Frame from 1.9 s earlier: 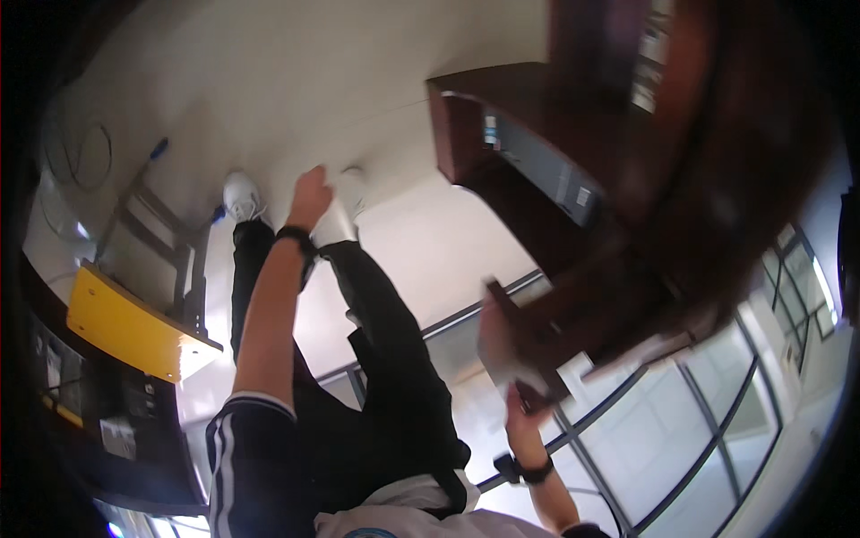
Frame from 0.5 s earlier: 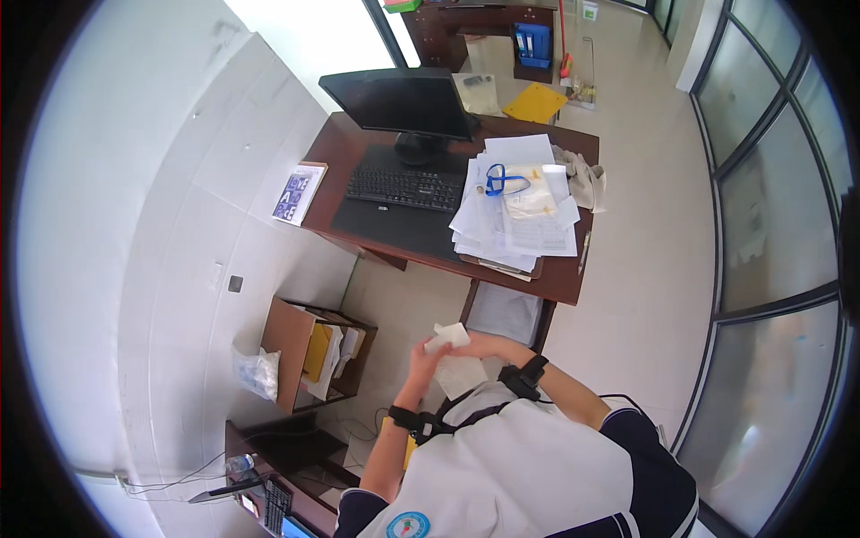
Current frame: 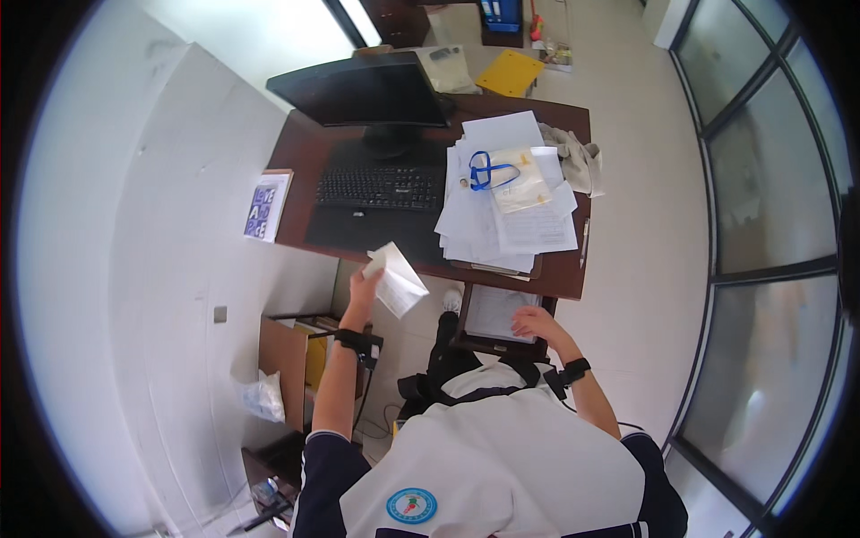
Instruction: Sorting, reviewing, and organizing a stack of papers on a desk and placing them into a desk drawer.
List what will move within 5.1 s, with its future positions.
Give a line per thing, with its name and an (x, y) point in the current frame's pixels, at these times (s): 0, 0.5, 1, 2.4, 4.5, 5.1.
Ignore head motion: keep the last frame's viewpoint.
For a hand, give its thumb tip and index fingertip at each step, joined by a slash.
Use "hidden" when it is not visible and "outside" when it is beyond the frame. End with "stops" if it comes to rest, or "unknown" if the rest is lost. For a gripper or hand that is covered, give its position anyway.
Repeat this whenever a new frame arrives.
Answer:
folded cream paper: (396, 280) (388, 241) (383, 232) stops
printed table sheet: (536, 226) (536, 226) (536, 226) (494, 241) (514, 254) (538, 245)
left hand: (381, 270)/(380, 265) (361, 245)/(354, 243) (449, 306)/(456, 304) (467, 364)/(477, 356) (502, 271)/(504, 276) (517, 294)/(519, 297)
right hand: (516, 318)/(513, 321) (568, 251)/(569, 257) (558, 253)/(560, 253) (523, 267)/(513, 274) (625, 370)/(620, 375) (662, 319)/(661, 323)

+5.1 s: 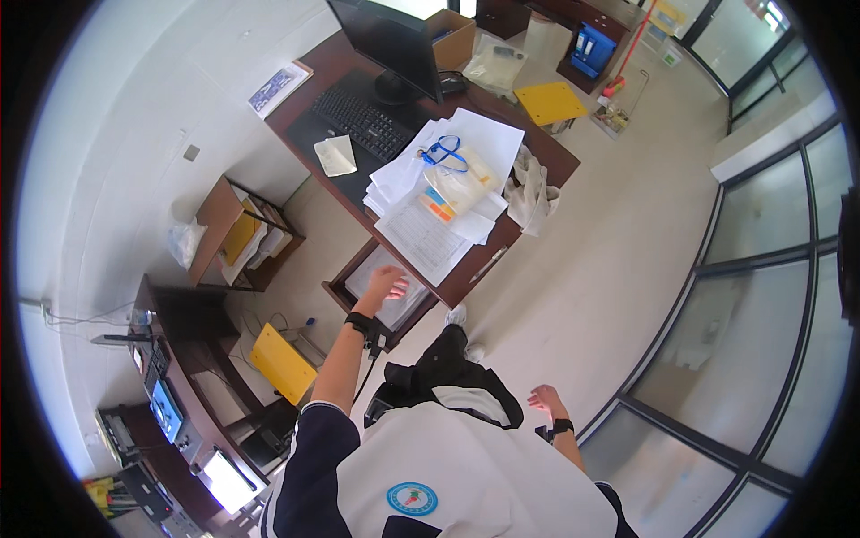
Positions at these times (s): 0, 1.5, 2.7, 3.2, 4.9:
left hand: (404, 270)/(406, 275) (393, 186)/(393, 179) (406, 183)/(398, 179) (418, 189)/(399, 172) (402, 188)/(391, 179)
right hand: (535, 389)/(532, 392) (576, 190)/(576, 193) (454, 178)/(441, 171) (452, 182)/(438, 176) (453, 176)/(447, 177)

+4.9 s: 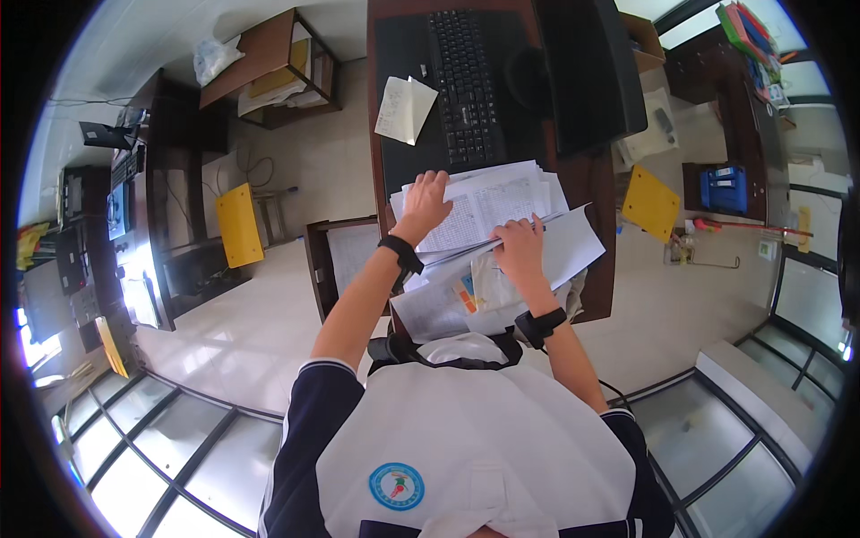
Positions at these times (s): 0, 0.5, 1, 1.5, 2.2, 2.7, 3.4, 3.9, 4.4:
stack of printed forms: (477, 208) (492, 221) (484, 221) (481, 217) (502, 253) (431, 213) (417, 244) (494, 273) (461, 288)
left hand: (449, 201)/(446, 183) (461, 224)/(469, 206) (467, 252)/(479, 238) (443, 215)/(452, 188) (463, 259)/(470, 251) (372, 257)/(366, 239) (370, 309)/(359, 287) (456, 341)/(457, 326) (422, 364)/(426, 352)
right hand: (503, 243)/(497, 238) (505, 254)/(498, 247) (509, 267)/(501, 255) (507, 267)/(501, 254) (512, 277)/(503, 262) (495, 243)/(491, 227) (490, 277)/(472, 238) (520, 283)/(509, 262) (512, 310)/(509, 287)

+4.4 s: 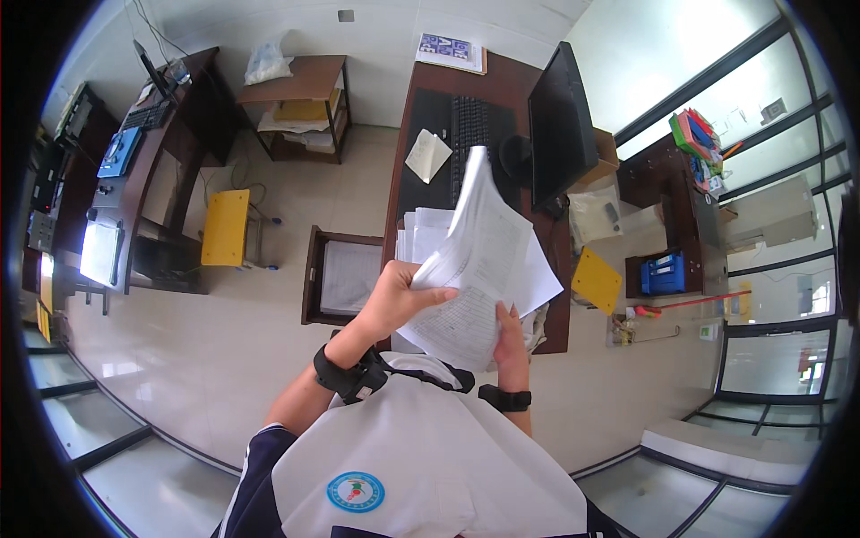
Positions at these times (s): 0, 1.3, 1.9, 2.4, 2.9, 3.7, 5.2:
stack of printed forms: (470, 262) (455, 293) (442, 297) (482, 253) (476, 271) (435, 295) (335, 283)
left hand: (453, 290)/(449, 291) (377, 281)/(389, 282) (400, 280)/(418, 276) (437, 290)/(446, 256) (449, 291)/(446, 271) (405, 302)/(406, 288) (307, 284)/(308, 282)
right hand: (500, 301)/(494, 288) (522, 343)/(522, 329) (472, 323)/(470, 312) (515, 301)/(522, 290) (499, 299)/(503, 291) (467, 308)/(462, 301) (355, 310)/(349, 307)

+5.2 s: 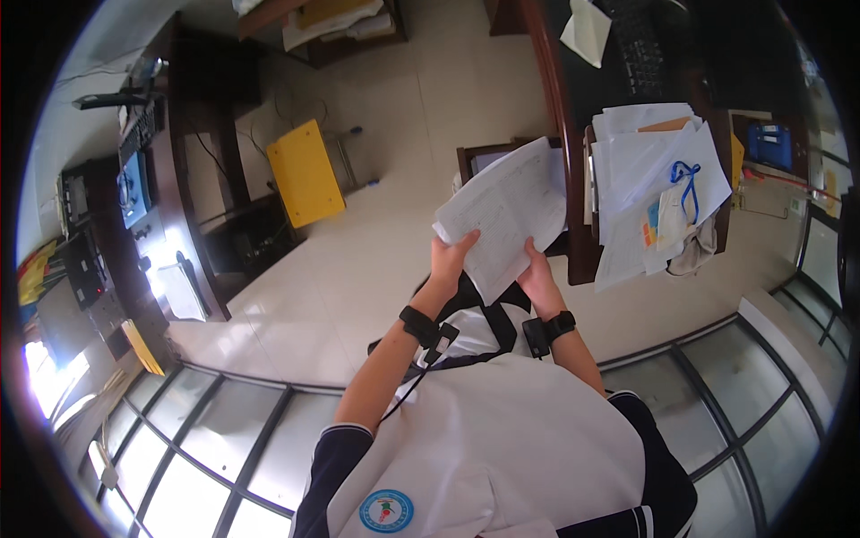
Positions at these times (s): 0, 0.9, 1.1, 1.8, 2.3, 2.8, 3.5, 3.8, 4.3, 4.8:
stack of printed forms: (504, 215) (548, 207) (549, 184) (545, 178) (543, 184) (527, 194) (513, 192) (531, 203) stops
left hand: (476, 233)/(469, 224) (525, 195)/(525, 193) (529, 182)/(531, 177) (524, 179)/(516, 171) (513, 187)/(490, 166) (501, 189)/(477, 166) (494, 203)/(487, 182) (542, 232)/(536, 223) (579, 219)/(571, 219) (582, 113)/(573, 100)
right hand: (531, 237)/(516, 230) (550, 249)/(541, 246) (537, 275)/(537, 276) (576, 223)/(582, 218) (569, 224)/(571, 227) (557, 230)/(561, 236) (542, 227)/(548, 226) (514, 250)/(517, 246) (590, 293)/(586, 293) (569, 284)/(563, 285)

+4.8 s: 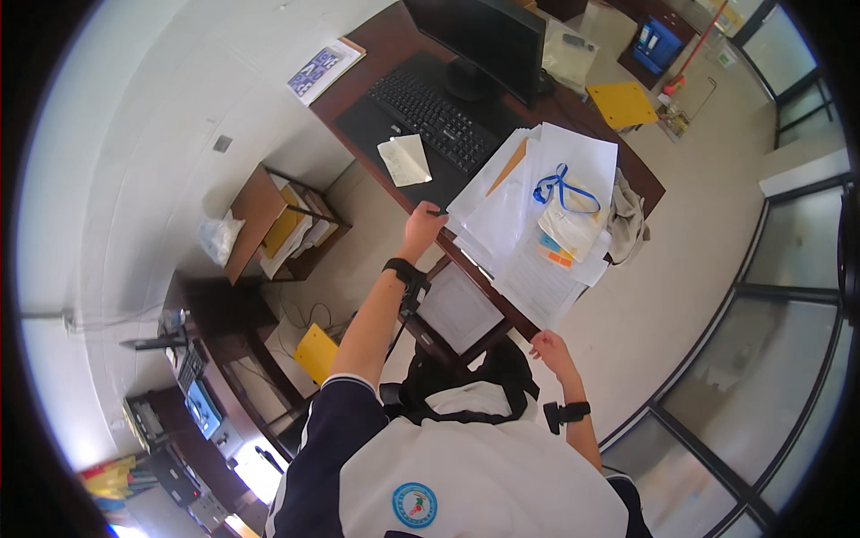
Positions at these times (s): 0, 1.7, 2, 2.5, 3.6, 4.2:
stack of handwritten sheets: (481, 195) (455, 185) (449, 196) (459, 215) (398, 145) (380, 184)
orange-brown notebook: (508, 165) (506, 168) (496, 172) (484, 159) stops
left hand: (448, 217)/(438, 212) (451, 178)/(457, 168) (437, 190)/(440, 176) (460, 183)/(460, 184) (384, 136)/(388, 133) (316, 199)/(329, 193)
right hand: (536, 340)/(534, 343) (495, 389)/(492, 390) (499, 411)/(495, 412) (473, 422)/(468, 420) (462, 345)/(462, 346) (448, 198)/(459, 181)

